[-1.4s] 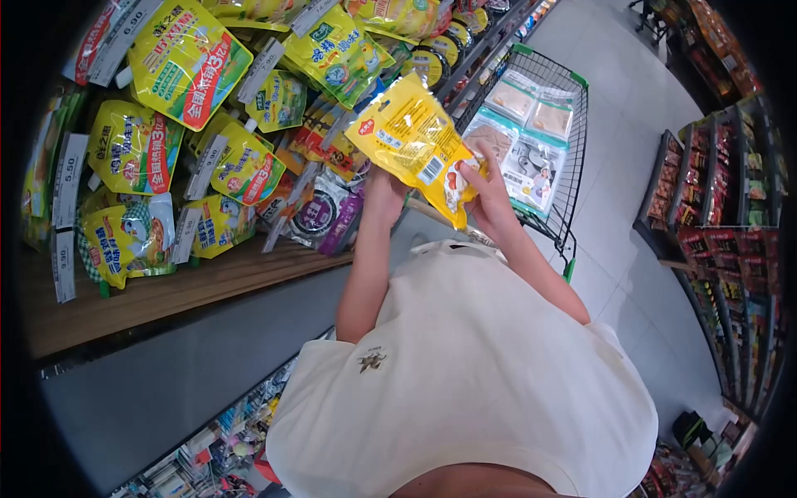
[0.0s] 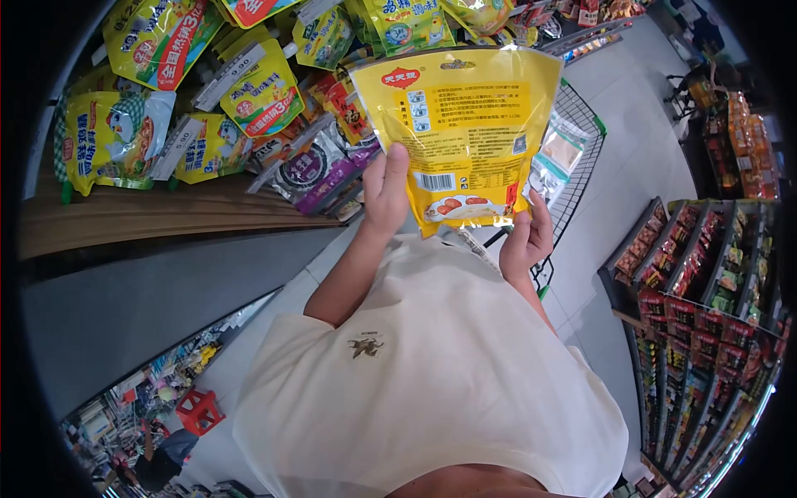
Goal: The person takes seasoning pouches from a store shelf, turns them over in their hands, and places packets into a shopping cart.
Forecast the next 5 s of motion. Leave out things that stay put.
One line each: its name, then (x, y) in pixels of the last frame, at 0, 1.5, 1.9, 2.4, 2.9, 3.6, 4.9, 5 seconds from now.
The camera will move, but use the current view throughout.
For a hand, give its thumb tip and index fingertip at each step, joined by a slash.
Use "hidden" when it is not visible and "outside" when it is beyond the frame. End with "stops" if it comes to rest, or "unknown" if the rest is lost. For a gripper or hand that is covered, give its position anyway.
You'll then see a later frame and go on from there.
yellow seasoning pouch: (461, 139) (450, 145) (471, 138) (465, 143) (457, 144) (458, 152) (476, 144) (480, 145)
left hand: (392, 150)/(416, 135) (384, 139)/(409, 135) (414, 157)/(425, 155) (397, 159)/(421, 159) (391, 161)/(416, 163) (401, 174)/(419, 172) (439, 192)/(441, 166) (441, 191)/(443, 166)
right hand: (521, 214)/(532, 193) (474, 214)/(472, 177) (487, 206)/(490, 173) (481, 212)/(486, 176) (475, 216)/(477, 179) (480, 219)/(479, 191) (494, 209)/(493, 179) (497, 211)/(497, 182)

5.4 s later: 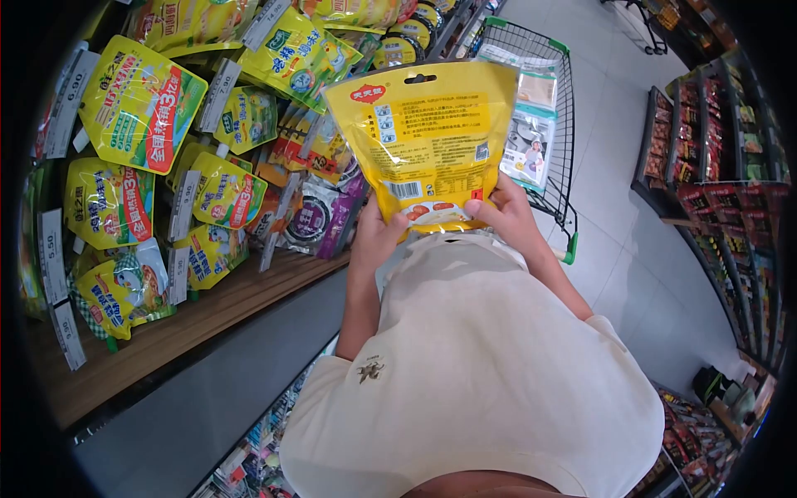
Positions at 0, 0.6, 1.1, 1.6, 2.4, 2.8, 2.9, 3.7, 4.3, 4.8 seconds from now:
yellow seasoning pouch: (428, 146) (423, 144) (409, 153) (402, 162) (445, 127) (442, 117) (442, 116) (427, 120) (432, 126) (450, 126)
left hand: (404, 214)/(401, 178) (423, 237)/(409, 185) (404, 242)/(398, 192) (386, 249)/(387, 201) (426, 207)/(422, 165) (429, 198)/(426, 157) (430, 195)/(426, 155) (418, 199)/(413, 160) (419, 203)/(413, 168) (436, 203)/(430, 164)
right hand: (467, 205)/(465, 176) (462, 203)/(461, 176) (445, 213)/(447, 181) (427, 226)/(434, 193) (473, 187)/(475, 161) (475, 175)/(477, 150) (475, 172)/(475, 148) (465, 176)/(463, 149) (467, 183)/(466, 154) (481, 185)/(481, 157)

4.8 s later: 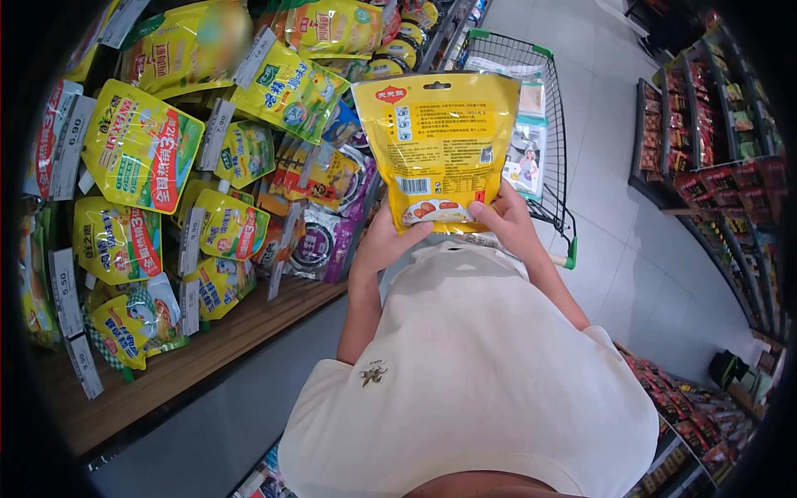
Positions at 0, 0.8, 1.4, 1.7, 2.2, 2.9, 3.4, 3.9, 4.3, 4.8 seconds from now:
left hand: (431, 225)/(422, 188) (431, 226)/(427, 185) (425, 224)/(420, 185) (426, 225)/(421, 185) (433, 230)/(426, 184) (433, 230)/(431, 193) (437, 232)/(433, 192) (438, 238)/(431, 185) stops

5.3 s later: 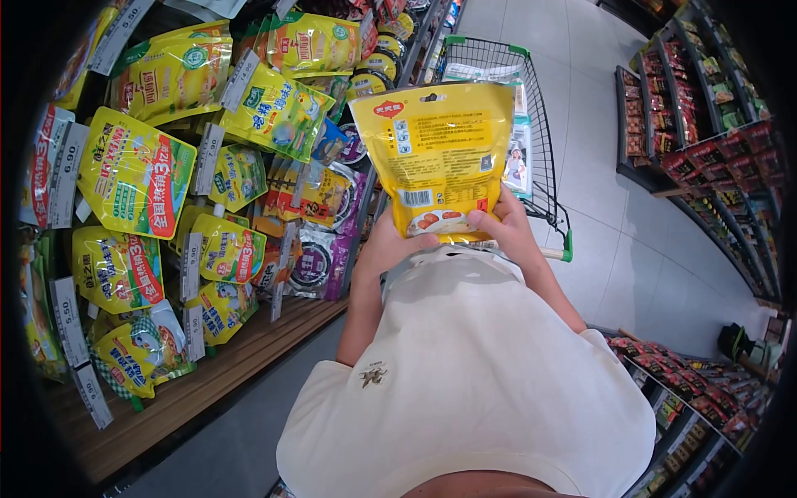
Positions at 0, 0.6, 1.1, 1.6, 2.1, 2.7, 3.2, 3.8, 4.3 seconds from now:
yellow seasoning pouch: (436, 157) (438, 154) (439, 150) (437, 148) (442, 170) (501, 157) (544, 171) stops
left hand: (438, 240)/(424, 195) (438, 233)/(432, 198) (439, 230)/(432, 195) (430, 219)/(421, 188) (420, 206)/(411, 169) (433, 212)/(425, 175) (425, 217)/(415, 187) (425, 213)/(415, 187) (415, 214)/(405, 188)
right hand: (470, 215)/(471, 181) (472, 212)/(472, 179) (473, 209)/(472, 174) (485, 185)/(492, 151) (520, 158)/(484, 155) (508, 167)/(503, 162) (548, 175)/(547, 175) (554, 179)/(553, 177) (554, 183)/(563, 176)

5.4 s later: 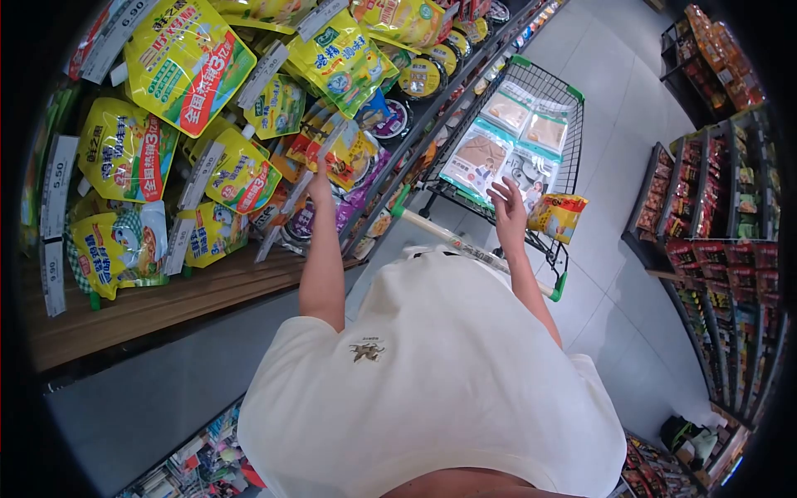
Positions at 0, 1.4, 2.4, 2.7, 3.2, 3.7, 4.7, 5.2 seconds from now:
yellow seasoning pouch: (336, 149) (352, 192) (408, 187) (426, 180) (446, 164) (447, 164) (460, 155) (472, 148)
left hand: (323, 156)/(324, 168) (343, 140)/(350, 143) (433, 128)/(457, 149) (428, 126)/(483, 133) (417, 209)/(419, 177) (423, 201)/(421, 176) (433, 190)/(431, 169) (447, 191)/(441, 159)
right hand: (499, 199)/(503, 180) (463, 212)/(460, 200) (459, 235)/(444, 213) (460, 234)/(454, 208) (470, 223)/(470, 195) (469, 222)/(472, 195) (477, 211)/(479, 189) (485, 204)/(486, 183)

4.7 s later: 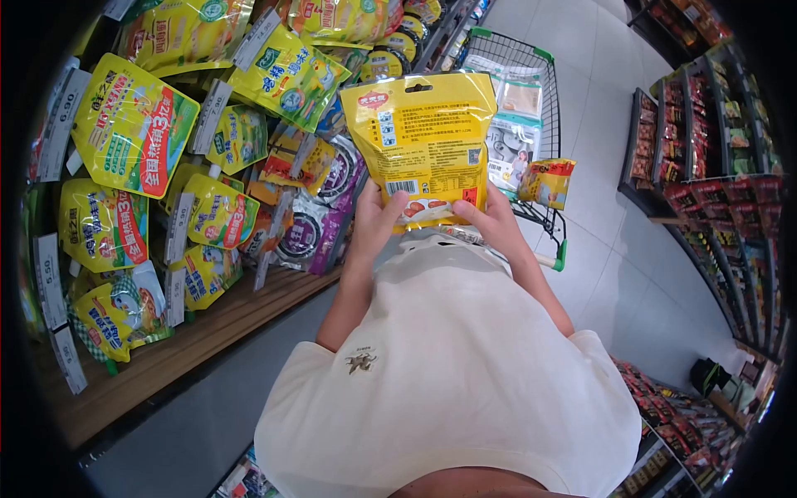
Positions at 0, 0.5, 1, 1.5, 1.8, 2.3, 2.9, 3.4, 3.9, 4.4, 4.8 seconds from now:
yellow seasoning pouch: (425, 149) (435, 140) (435, 140) (433, 140) (433, 141) (433, 141) (435, 140) (440, 140) (437, 139) (432, 137) (473, 166)
left hand: (404, 192)/(400, 169) (418, 191)/(407, 158) (417, 189)/(409, 159) (415, 190)/(407, 159) (413, 190)/(408, 162) (409, 189)/(408, 164) (413, 189)/(401, 163) (417, 191)/(404, 162) (422, 194)/(407, 161) (424, 192)/(404, 159) (425, 201)/(438, 175)
right hand: (454, 204)/(454, 179) (461, 195)/(460, 172) (461, 197)/(464, 170) (459, 200)/(461, 170) (459, 203)/(461, 171) (459, 205)/(461, 175) (458, 200)/(458, 172) (463, 199)/(461, 170) (464, 196)/(460, 169) (462, 193)/(460, 164) (524, 160)/(479, 153)

